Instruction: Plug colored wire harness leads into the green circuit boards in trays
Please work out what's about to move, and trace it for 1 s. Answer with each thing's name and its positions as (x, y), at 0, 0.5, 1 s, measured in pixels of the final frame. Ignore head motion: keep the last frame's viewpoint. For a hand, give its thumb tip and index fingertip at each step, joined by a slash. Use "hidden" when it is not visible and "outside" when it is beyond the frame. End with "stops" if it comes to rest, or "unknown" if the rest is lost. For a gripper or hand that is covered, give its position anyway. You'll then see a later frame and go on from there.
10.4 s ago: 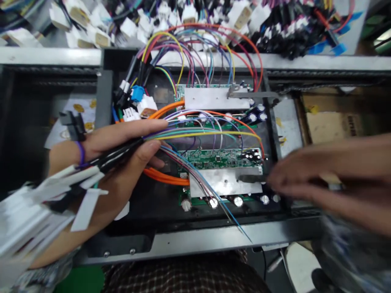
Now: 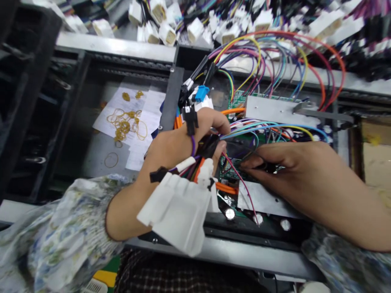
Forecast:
multicolored wire harness bundle with white connectors: (199, 160) (200, 159) (226, 137)

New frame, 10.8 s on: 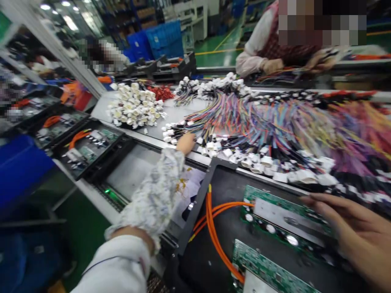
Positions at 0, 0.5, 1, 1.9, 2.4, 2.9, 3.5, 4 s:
wire harness with white and yellow connector: hidden hidden (228, 177) (222, 173) (222, 172) (225, 168) stops
left hand: (202, 136)/(199, 133) (259, 199)/(288, 185) (248, 186)/(247, 189) (234, 174)/(238, 174) (233, 172)/(238, 174) (232, 168)/(237, 168) stops

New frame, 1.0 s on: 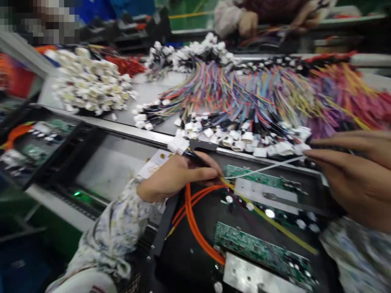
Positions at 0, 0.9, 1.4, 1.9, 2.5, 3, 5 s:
wire harness with white and yellow connector: (205, 163) (201, 158) (200, 157) (203, 151) (203, 150) (202, 150) (201, 147)
left hand: (225, 173)/(224, 176) (212, 157)/(217, 157) (212, 155)/(217, 157) (210, 151)/(215, 150) (212, 153)/(216, 150) (211, 152)/(215, 149) (215, 154)/(216, 149)
right hand: (309, 152)/(308, 157) (257, 171)/(259, 173) (260, 171)/(261, 176) unknown

